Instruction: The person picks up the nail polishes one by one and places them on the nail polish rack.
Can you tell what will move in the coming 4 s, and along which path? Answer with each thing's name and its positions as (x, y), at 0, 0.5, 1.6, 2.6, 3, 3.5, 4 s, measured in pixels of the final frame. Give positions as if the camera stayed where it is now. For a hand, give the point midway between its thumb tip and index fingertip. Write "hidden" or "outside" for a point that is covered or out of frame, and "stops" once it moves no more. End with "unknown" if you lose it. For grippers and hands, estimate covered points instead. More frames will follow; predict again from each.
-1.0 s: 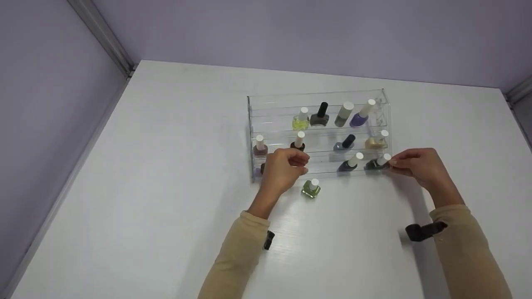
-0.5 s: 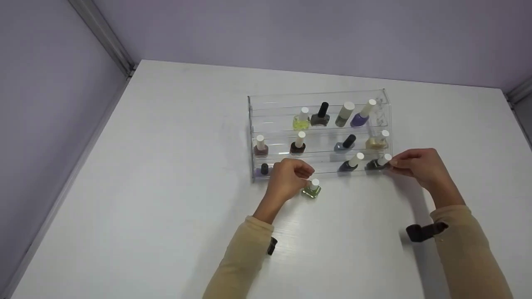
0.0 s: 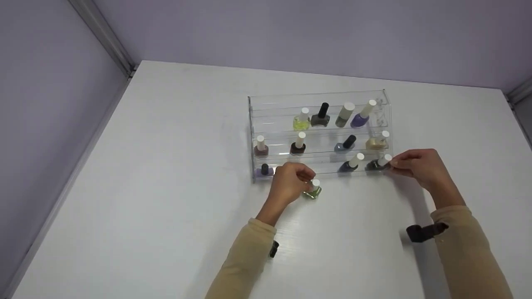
green nail polish bottle with white cap: (313, 189) (314, 189) (314, 188) (311, 183) (311, 176) (311, 169) (307, 165)
left hand: (313, 181) (315, 181) (317, 182) (314, 177) (313, 169) (313, 160) (307, 158)

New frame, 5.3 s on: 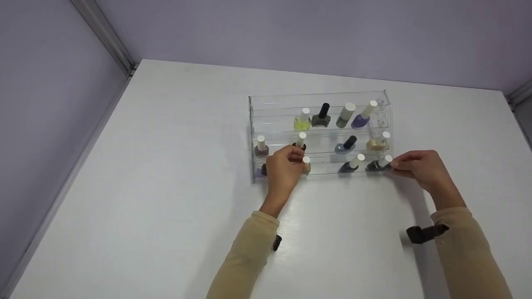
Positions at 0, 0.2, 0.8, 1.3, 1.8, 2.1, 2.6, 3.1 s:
left hand: (304, 160) (304, 160) (304, 160) (305, 159) (303, 155) (294, 153) (276, 152) (258, 153)

